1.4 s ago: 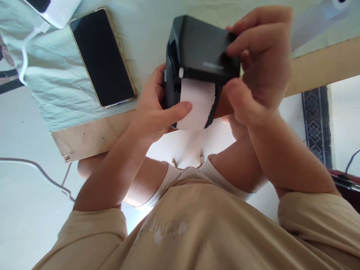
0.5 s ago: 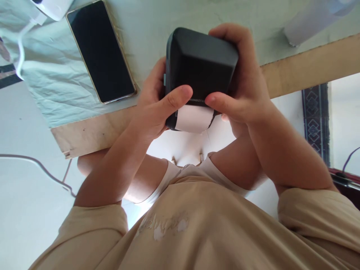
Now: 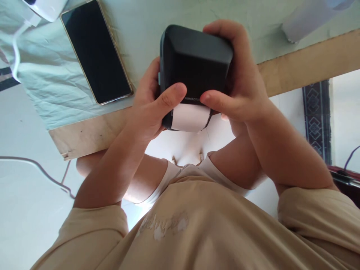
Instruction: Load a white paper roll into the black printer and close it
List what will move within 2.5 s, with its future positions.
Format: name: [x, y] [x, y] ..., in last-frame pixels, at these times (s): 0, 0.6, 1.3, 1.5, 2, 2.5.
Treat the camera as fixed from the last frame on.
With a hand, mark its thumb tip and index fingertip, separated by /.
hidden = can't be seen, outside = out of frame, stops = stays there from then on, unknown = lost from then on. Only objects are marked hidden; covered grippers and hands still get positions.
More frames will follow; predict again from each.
black portable printer: [194, 73] [194, 72] [194, 73] [194, 72] [194, 71] [199, 67]
white paper roll with wide core: [190, 118] [193, 117] [189, 116] [189, 115] [190, 114] [192, 103]
left hand: [181, 79]/[186, 64] [172, 82]/[184, 62] [157, 49]/[174, 72] [161, 62]/[156, 90] [163, 57]/[171, 78] [167, 59]/[182, 60]
right hand: [201, 107]/[201, 35] [205, 104]/[206, 35] [205, 117]/[201, 25] [205, 115]/[204, 27] [206, 116]/[200, 24] [221, 91]/[208, 29]

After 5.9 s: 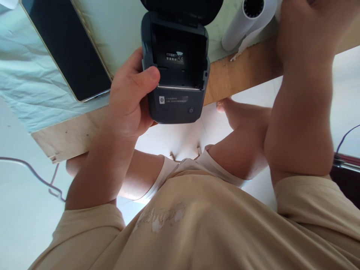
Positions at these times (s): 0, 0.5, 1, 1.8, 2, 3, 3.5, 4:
black portable printer: [175, 67] [176, 67] [173, 80] [172, 63] [168, 57] [175, 52] [172, 60] [172, 62]
white paper roll with narrow core: hidden [298, 15] [193, 60] [171, 59] [169, 68] [179, 82] [178, 102] [179, 107]
left hand: [160, 57]/[171, 60] [160, 53]/[169, 58] [155, 59]/[165, 57] [154, 61]/[165, 53] [142, 54]/[162, 67] [168, 97]/[162, 54] [163, 99]/[152, 65] [173, 101]/[158, 58]

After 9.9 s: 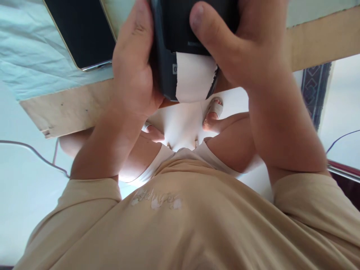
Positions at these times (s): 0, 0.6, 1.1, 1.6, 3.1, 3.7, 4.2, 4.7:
black portable printer: [186, 38] [190, 22] outside outside [200, 19] [201, 18] [201, 17] [202, 14]
white paper roll with narrow core: [195, 76] [192, 72] [191, 44] [191, 41] outside outside stops
left hand: outside outside outside outside [173, 7]/[186, 2] outside/[188, 1] outside outside/[191, 0]
right hand: outside [203, 5]/outside outside [199, 2]/[186, 1] outside [257, 23]/outside unknown

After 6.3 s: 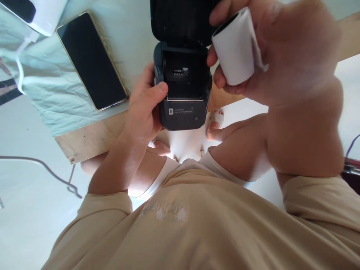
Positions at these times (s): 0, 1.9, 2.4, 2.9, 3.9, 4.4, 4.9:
black portable printer: [182, 76] [181, 69] [178, 65] [182, 82] [182, 84] [183, 80] [180, 67]
white paper roll with wide core: [235, 47] [178, 84] [183, 88] [188, 114] [187, 116] [183, 116] [187, 82]
left hand: [170, 75]/[176, 64] [175, 87]/[172, 77] [178, 103]/[166, 65] [180, 103]/[168, 68] [152, 62]/[170, 63] [152, 62]/[169, 68] [167, 83]/[171, 66]
right hand: [228, 59]/[211, 27] [183, 102]/[179, 108] [195, 90]/[210, 74] [194, 76]/[188, 68] [192, 88]/[176, 49] [190, 118]/[163, 46] [221, 4]/[210, 38]

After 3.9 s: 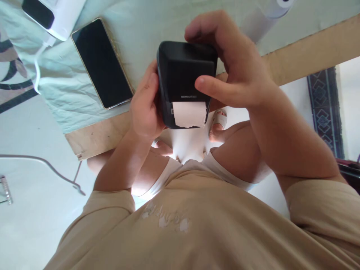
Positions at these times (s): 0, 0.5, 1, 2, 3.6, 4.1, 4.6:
black portable printer: [186, 83] [187, 78] [184, 66] [191, 77] [191, 75] [191, 76] [190, 91]
white paper roll with wide core: [190, 114] [186, 114] [190, 81] hidden [230, 47] [230, 47] hidden
white paper roll with narrow core: [267, 18] [267, 18] hidden hidden [264, 15] outside [208, 70]
left hand: [158, 62]/[174, 63] [158, 62]/[173, 68] [171, 82]/[175, 66] [182, 88]/[183, 70] [183, 85]/[183, 71] [182, 86]/[183, 68] [181, 86]/[182, 63]
right hand: [195, 86]/[181, 49] [193, 115]/[169, 46] [224, 6]/[213, 38] unknown

